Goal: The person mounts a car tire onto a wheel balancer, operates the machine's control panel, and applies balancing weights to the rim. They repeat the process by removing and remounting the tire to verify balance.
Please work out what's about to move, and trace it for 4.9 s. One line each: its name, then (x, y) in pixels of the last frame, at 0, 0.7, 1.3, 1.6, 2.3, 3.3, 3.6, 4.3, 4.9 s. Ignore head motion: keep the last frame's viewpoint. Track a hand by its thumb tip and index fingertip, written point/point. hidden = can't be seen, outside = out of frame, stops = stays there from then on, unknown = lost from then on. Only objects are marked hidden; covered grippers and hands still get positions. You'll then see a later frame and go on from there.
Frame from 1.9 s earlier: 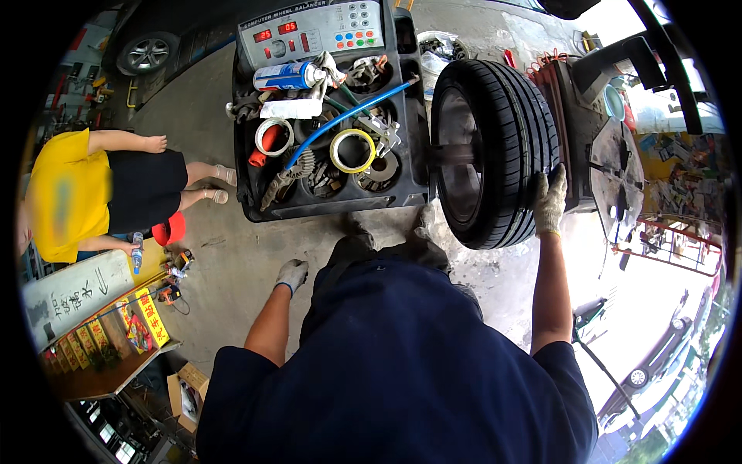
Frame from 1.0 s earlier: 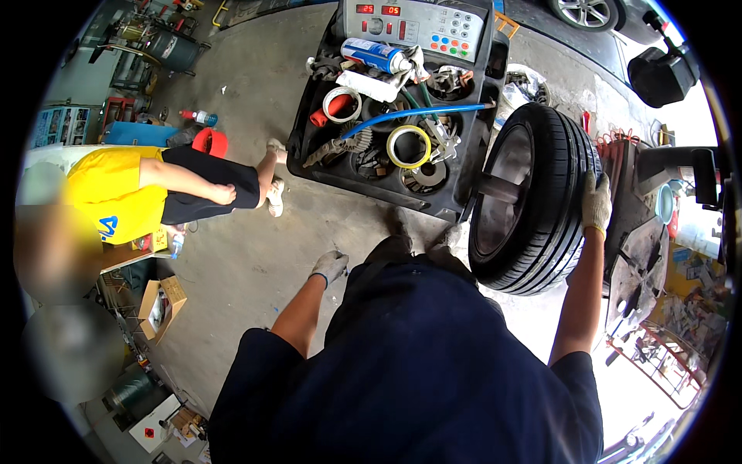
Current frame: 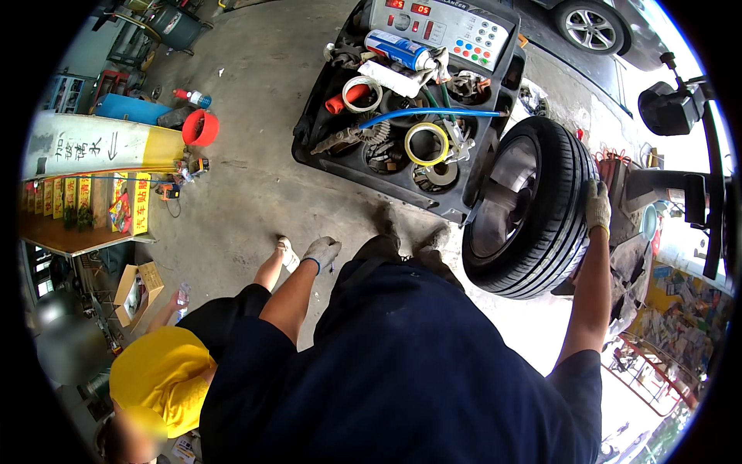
right hand: (592, 180)/(602, 181) (592, 188)/(604, 191) (591, 194)/(604, 196) (582, 230)/(597, 232) (591, 185)/(603, 189) (592, 184)/(603, 189) unknown

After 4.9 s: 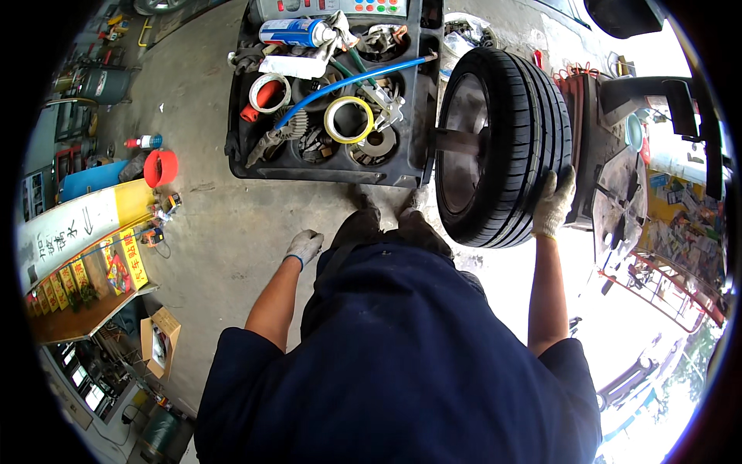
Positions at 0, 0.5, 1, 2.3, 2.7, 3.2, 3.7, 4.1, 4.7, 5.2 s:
right hand: (552, 172)/(571, 168) (553, 171)/(572, 167) (555, 168)/(574, 164) (550, 186)/(571, 179) (563, 158)/(580, 155) (562, 169)/(579, 166) (565, 155)/(581, 153) (562, 167)/(579, 164) (562, 168)/(578, 165) (563, 161)/(579, 159)

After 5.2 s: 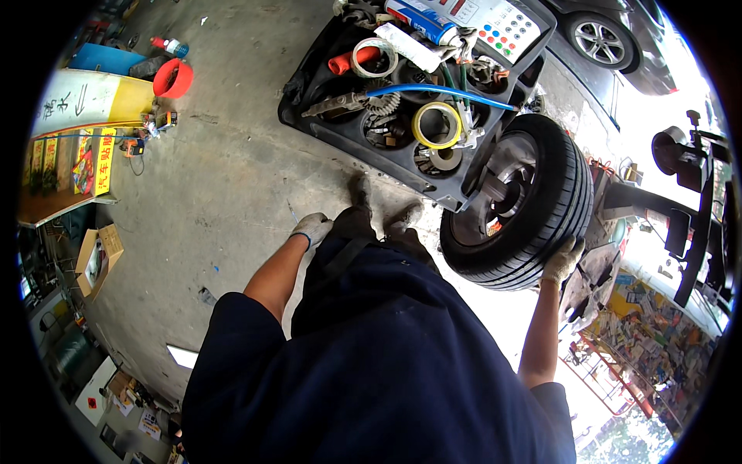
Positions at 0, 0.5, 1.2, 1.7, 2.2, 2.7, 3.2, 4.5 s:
right hand: (573, 236)/(583, 239) (559, 256)/(570, 258) (512, 284)/(530, 286) (485, 284)/(497, 288) (487, 285)/(495, 288) (507, 286)/(517, 290) (504, 286)/(514, 290) (501, 285)/(511, 290)

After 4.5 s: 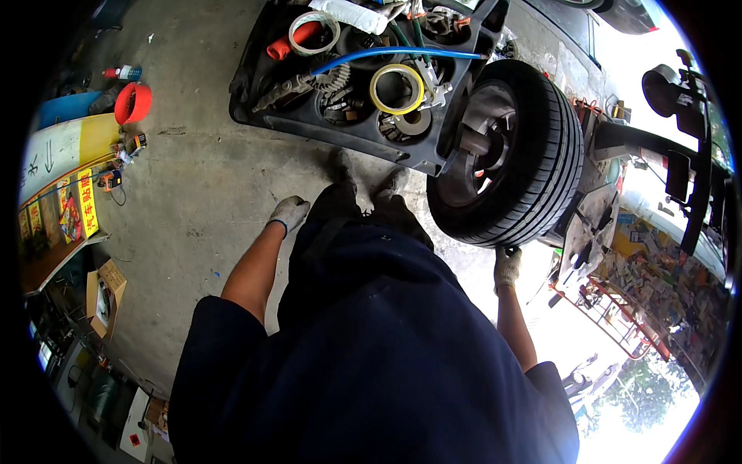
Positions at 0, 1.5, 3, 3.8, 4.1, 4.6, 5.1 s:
left hand: (308, 203)/(302, 206) (300, 256)/(294, 257) (296, 219)/(289, 220) (303, 195)/(296, 195) (306, 194)/(298, 196) (312, 191)/(305, 192) (310, 191)/(303, 191)
right hand: (499, 243)/(510, 246) (468, 269)/(468, 271) (553, 219)/(566, 220) (573, 165)/(584, 163) (577, 156)/(585, 156) (565, 185)/(578, 185) (565, 186)/(579, 185)

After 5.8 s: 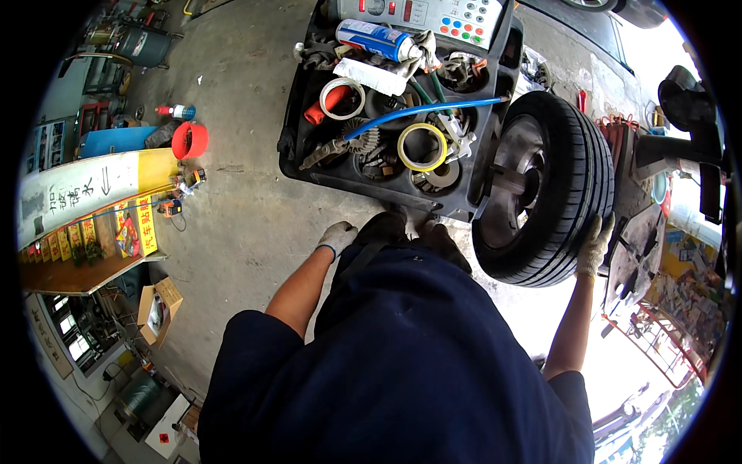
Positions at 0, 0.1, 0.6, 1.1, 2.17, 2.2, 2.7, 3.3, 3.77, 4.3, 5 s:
white glove rag with orange trim: (422, 51) (422, 51) (422, 51) (422, 51) (422, 51) (422, 51) (422, 51) (422, 51) (422, 51) (420, 49) (437, 29)
left hand: (355, 229)/(349, 229) (354, 225)/(348, 225) (328, 196)/(324, 197) (330, 213)/(325, 214) (387, 252)/(382, 250) (391, 252)/(386, 249) (358, 168)/(341, 143) (383, 57)/(378, 36) (475, 65)/(465, 55) (435, 32)/(423, 30) (427, 6)/outside

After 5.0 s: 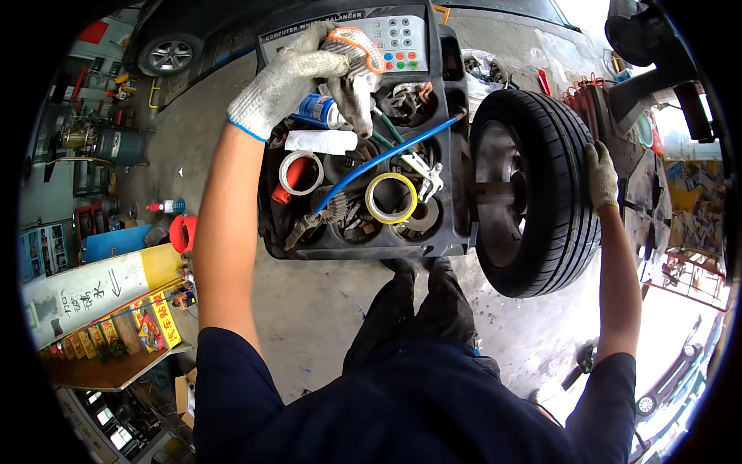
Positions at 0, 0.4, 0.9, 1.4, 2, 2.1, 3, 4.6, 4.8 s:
white glove rag with orange trim: (356, 74) (367, 105) (507, 256) (502, 222) (507, 215) (507, 215) (505, 219) (530, 192) (511, 139)
left hand: (340, 53)/(352, 35) (352, 123)/(355, 112) (502, 251)/(499, 244) (501, 223)/(495, 218) (510, 217)/(512, 208) (509, 217)/(511, 207) (510, 221)/(507, 220) (528, 189)/(535, 196) (532, 179)/(525, 176)
right hand: (591, 145)/(599, 141) (591, 146)/(600, 141) (586, 147)/(595, 142) (595, 161)/(602, 153) (601, 165)/(607, 156) (601, 164)/(607, 155) (598, 158)/(605, 151) (608, 160)/(607, 153) (606, 159)/(604, 153)

